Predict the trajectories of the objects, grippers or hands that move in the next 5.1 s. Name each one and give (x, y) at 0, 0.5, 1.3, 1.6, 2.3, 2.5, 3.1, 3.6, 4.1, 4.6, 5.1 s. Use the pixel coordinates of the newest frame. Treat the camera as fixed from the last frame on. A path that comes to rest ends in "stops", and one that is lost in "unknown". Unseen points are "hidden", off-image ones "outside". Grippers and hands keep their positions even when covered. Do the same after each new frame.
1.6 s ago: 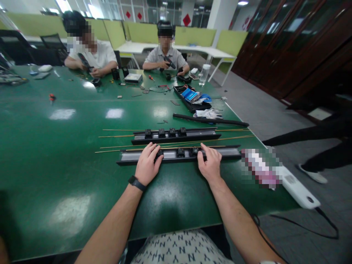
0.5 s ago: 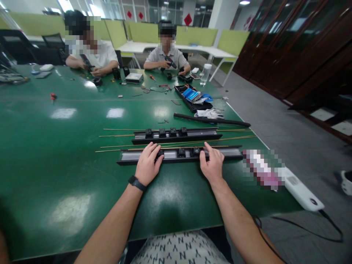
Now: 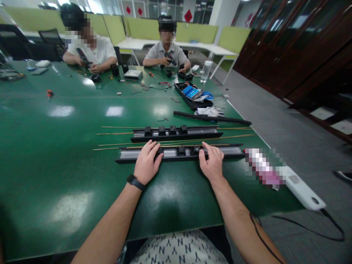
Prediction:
thin brass rod: (176, 146) (176, 146) (177, 146) (178, 146) (178, 146) (179, 146) (180, 146) (180, 146) (181, 146) stops

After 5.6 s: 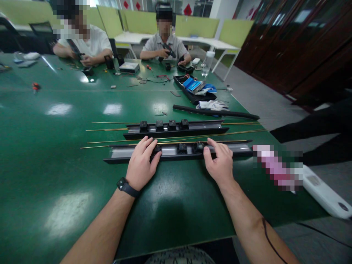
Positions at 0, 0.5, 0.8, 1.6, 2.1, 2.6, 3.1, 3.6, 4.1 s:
thin brass rod: (185, 142) (186, 142) (188, 142) (189, 142) (190, 142) (191, 142) (192, 142) (194, 142) (196, 142)

